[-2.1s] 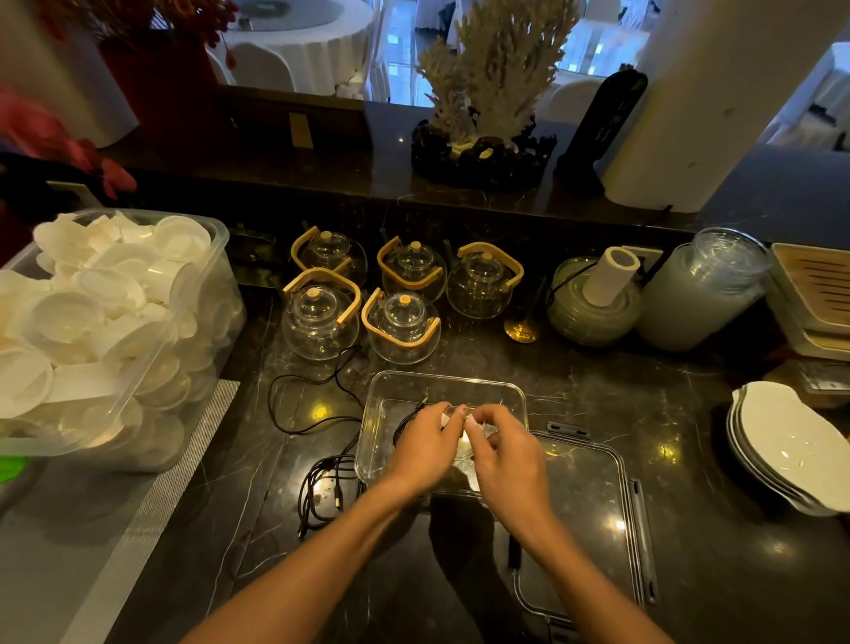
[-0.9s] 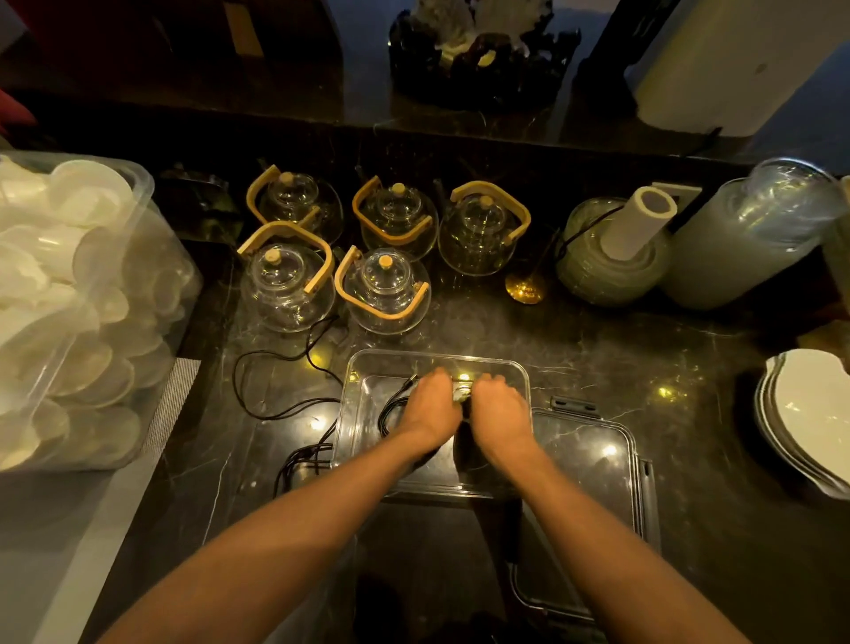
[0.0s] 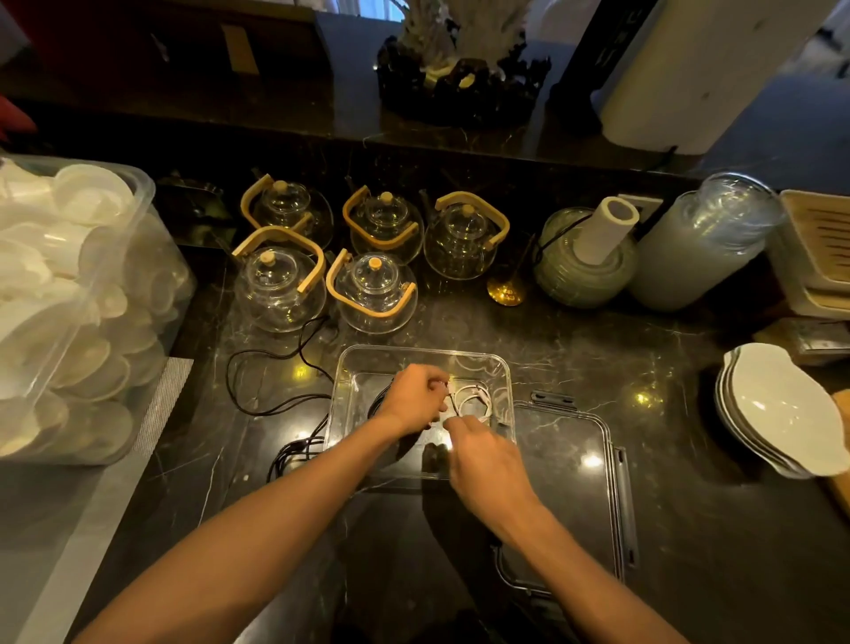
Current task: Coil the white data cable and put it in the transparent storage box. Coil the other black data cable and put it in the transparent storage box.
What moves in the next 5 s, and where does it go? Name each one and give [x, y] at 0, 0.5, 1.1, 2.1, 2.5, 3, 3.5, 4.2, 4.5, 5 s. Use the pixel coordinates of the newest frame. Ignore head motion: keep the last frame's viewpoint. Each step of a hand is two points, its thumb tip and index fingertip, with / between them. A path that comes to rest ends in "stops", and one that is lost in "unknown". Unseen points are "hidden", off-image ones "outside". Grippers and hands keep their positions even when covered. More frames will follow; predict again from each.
black data cable: [275, 378] [275, 378] [275, 378] [271, 423] [283, 393] [338, 383] [391, 436] [418, 457] [414, 384] [340, 444]
black data cable: [295, 457] [295, 457] [295, 457] [253, 485] [263, 481] [298, 496] stops
left hand: [435, 387]/[446, 393] [310, 396]/[314, 384] [284, 488]/[273, 484] [221, 452]/[231, 463] [220, 485]/[228, 503] [251, 420]/[246, 394] [379, 321]/[408, 351] [460, 341]/[484, 388] [399, 252]/[483, 283] [391, 343]/[418, 408]
right hand: [459, 447]/[445, 425] [385, 425]/[379, 423] [311, 503]/[301, 474] [268, 402]/[269, 397] [361, 252]/[342, 246] [353, 232]/[343, 255] [371, 327]/[359, 375] [430, 376]/[419, 411] [412, 410]/[409, 455] [379, 356]/[373, 383]

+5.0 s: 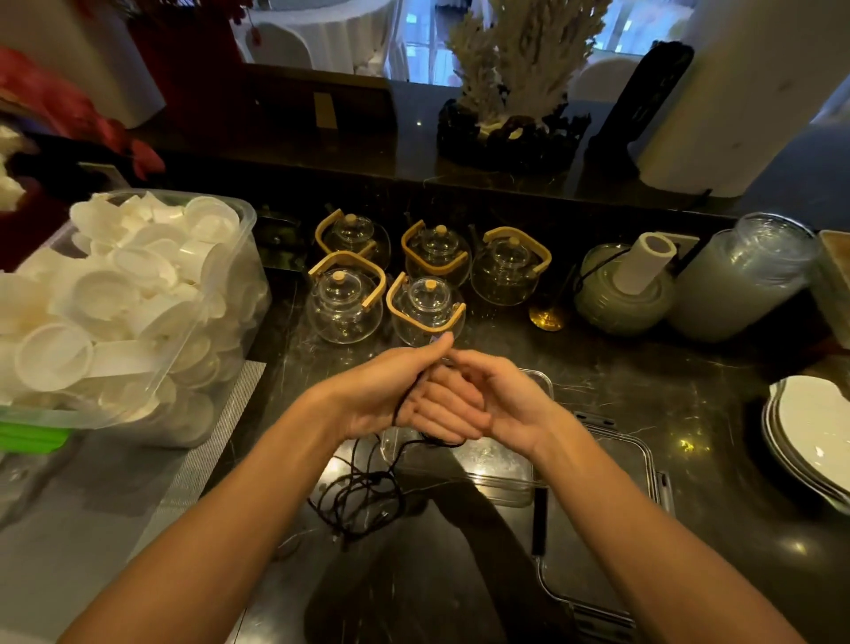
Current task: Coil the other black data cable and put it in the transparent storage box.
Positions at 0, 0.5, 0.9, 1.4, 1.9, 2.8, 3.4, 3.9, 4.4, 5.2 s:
black data cable: [398, 438] [425, 402] [429, 361] [460, 383] [446, 370] [456, 385] [442, 348] [459, 412] [466, 374] [496, 397]
left hand: [459, 339]/[476, 400] [424, 311]/[437, 358] [411, 265]/[435, 265] [458, 313]/[502, 322] [442, 322]/[475, 359] [459, 356]/[466, 394] [446, 282]/[481, 290] [493, 367]/[512, 399] [456, 315]/[486, 317] [497, 358]/[483, 384]
right hand: [444, 353]/[440, 374] [416, 356]/[396, 362] [429, 388]/[437, 443] [474, 348]/[478, 365] [450, 339]/[440, 358] [472, 372]/[496, 382] [450, 419]/[477, 466] [496, 359]/[517, 365] [456, 439]/[466, 478] [542, 361]/[523, 372]

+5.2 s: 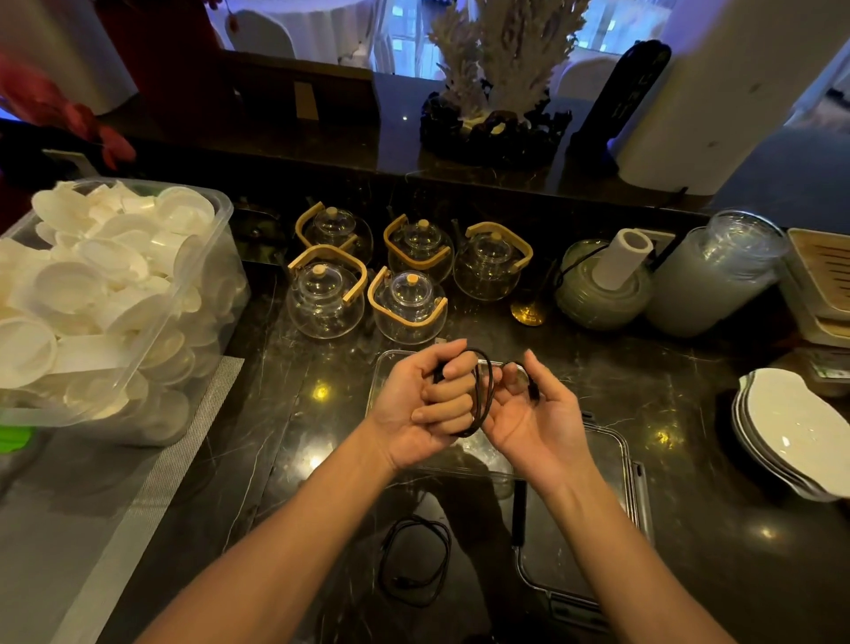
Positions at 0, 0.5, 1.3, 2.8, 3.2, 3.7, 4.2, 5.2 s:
black data cable: [475, 390] [474, 399] [463, 404] [460, 389] [473, 390] [452, 395] [464, 390] [458, 397]
left hand: [475, 351]/[460, 377] [470, 354]/[457, 378] [457, 358]/[458, 397] [448, 347]/[458, 370] [462, 364]/[464, 379] [436, 359]/[444, 383] [461, 353]/[460, 368] [456, 365]/[459, 388]
right hand: [520, 354]/[501, 365] [474, 397]/[460, 399] [470, 392]/[450, 401] [474, 398]/[465, 401] [464, 389]/[478, 371] [542, 344]/[531, 344] [474, 384]/[459, 391] [519, 341]/[496, 347]

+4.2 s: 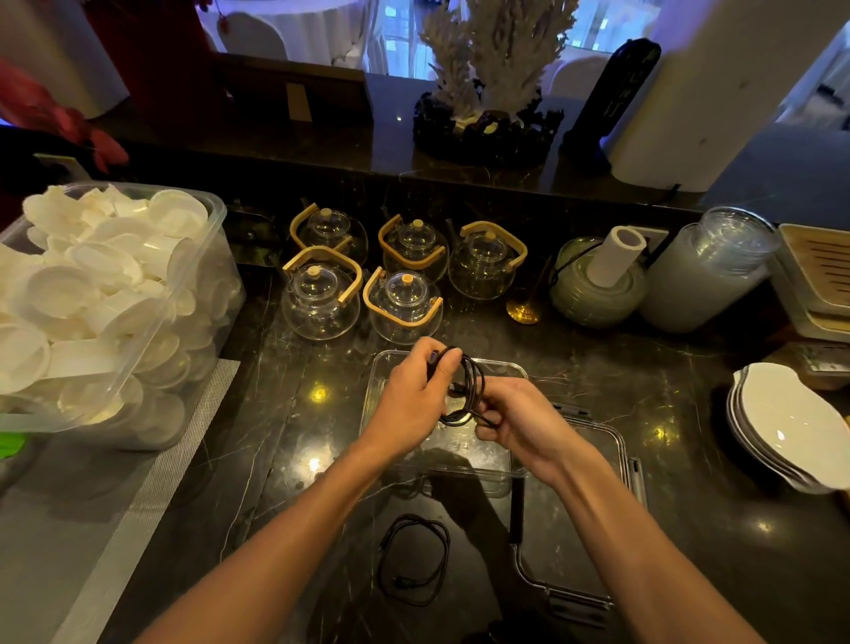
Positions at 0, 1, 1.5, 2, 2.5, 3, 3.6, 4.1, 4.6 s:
black data cable: [460, 389] [454, 396] [454, 399] [450, 392] [447, 394] [441, 396] [438, 406] [440, 407] [444, 402]
left hand: [456, 352]/[455, 367] [451, 364]/[454, 387] [467, 359]/[456, 379] [459, 351]/[456, 370] [455, 350]/[445, 371] [450, 345]/[441, 367] [453, 357]/[437, 374] [453, 362]/[436, 384] [457, 362]/[446, 385]
right hand: [470, 383]/[455, 390] [514, 340]/[491, 345] [482, 384]/[476, 380] [482, 377]/[470, 376] [463, 395]/[450, 395] [459, 399]/[447, 380] [447, 415]/[434, 408] [446, 393]/[449, 378] [473, 369]/[477, 375]

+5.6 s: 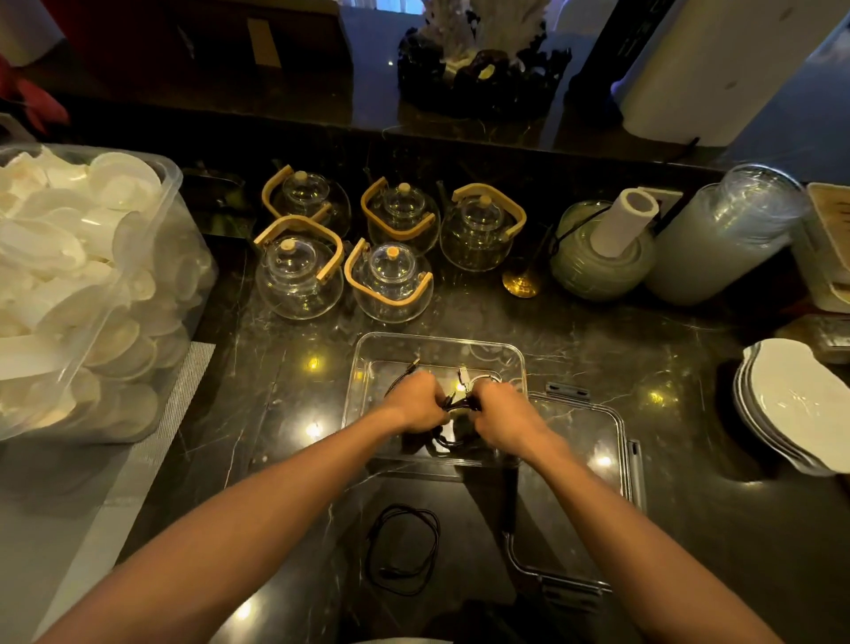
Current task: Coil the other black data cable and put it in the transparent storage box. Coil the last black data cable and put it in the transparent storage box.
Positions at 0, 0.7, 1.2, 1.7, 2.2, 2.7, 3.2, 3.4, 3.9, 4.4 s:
black data cable: [457, 405] [438, 399] [439, 392] [435, 400] stops
black data cable: [402, 548] [402, 548] [402, 548] [402, 548] [402, 548] [395, 561] [384, 455] [390, 405] [431, 332] [459, 362]
left hand: [446, 417]/[439, 421] [422, 394]/[420, 396] [421, 389]/[418, 393] [415, 391]/[413, 393] [357, 481]/[357, 483] [384, 530]/[377, 525] [374, 412]/[374, 414] [346, 359]/[352, 360] [311, 323]/[319, 325] [418, 344]/[421, 338]
right hand: [479, 413]/[477, 407] [459, 385]/[458, 381] [467, 388]/[462, 396] [440, 403]/[436, 388] [385, 498]/[378, 494] [398, 512]/[400, 509] [402, 430]/[403, 447] [422, 405]/[413, 422] [552, 307]/[526, 317] [491, 339]/[475, 335]

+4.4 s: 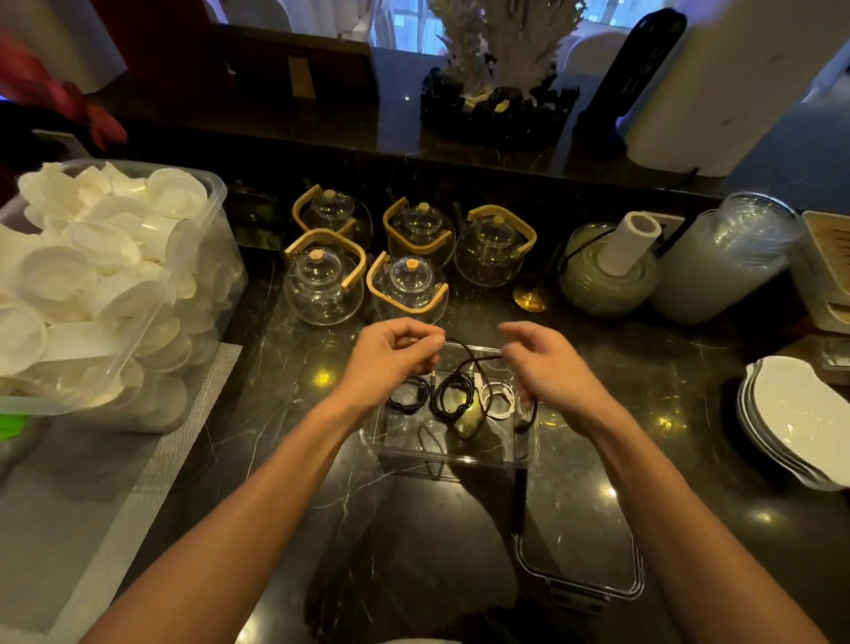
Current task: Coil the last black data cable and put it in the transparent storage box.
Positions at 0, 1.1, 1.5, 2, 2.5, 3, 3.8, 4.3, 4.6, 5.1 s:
black data cable: [474, 361] [443, 371] [432, 365] [425, 345] [435, 365] [435, 358] [445, 342] [450, 348] [483, 374] [475, 346]
left hand: [437, 341]/[440, 337] [436, 283]/[467, 287] [416, 265]/[448, 274] [412, 272]/[444, 277] [434, 278]/[477, 286] [455, 317]/[486, 352] [446, 301]/[482, 307] [438, 294]/[459, 300] [478, 335]/[506, 358] [472, 317]/[498, 342]
right hand: [504, 340]/[490, 337] [444, 363]/[432, 402] [455, 381]/[434, 366] [493, 360]/[475, 349] [432, 372]/[423, 404] [477, 319]/[493, 343] [447, 368]/[442, 395] [486, 398]/[512, 427] [502, 360]/[533, 381] [475, 355]/[467, 352]

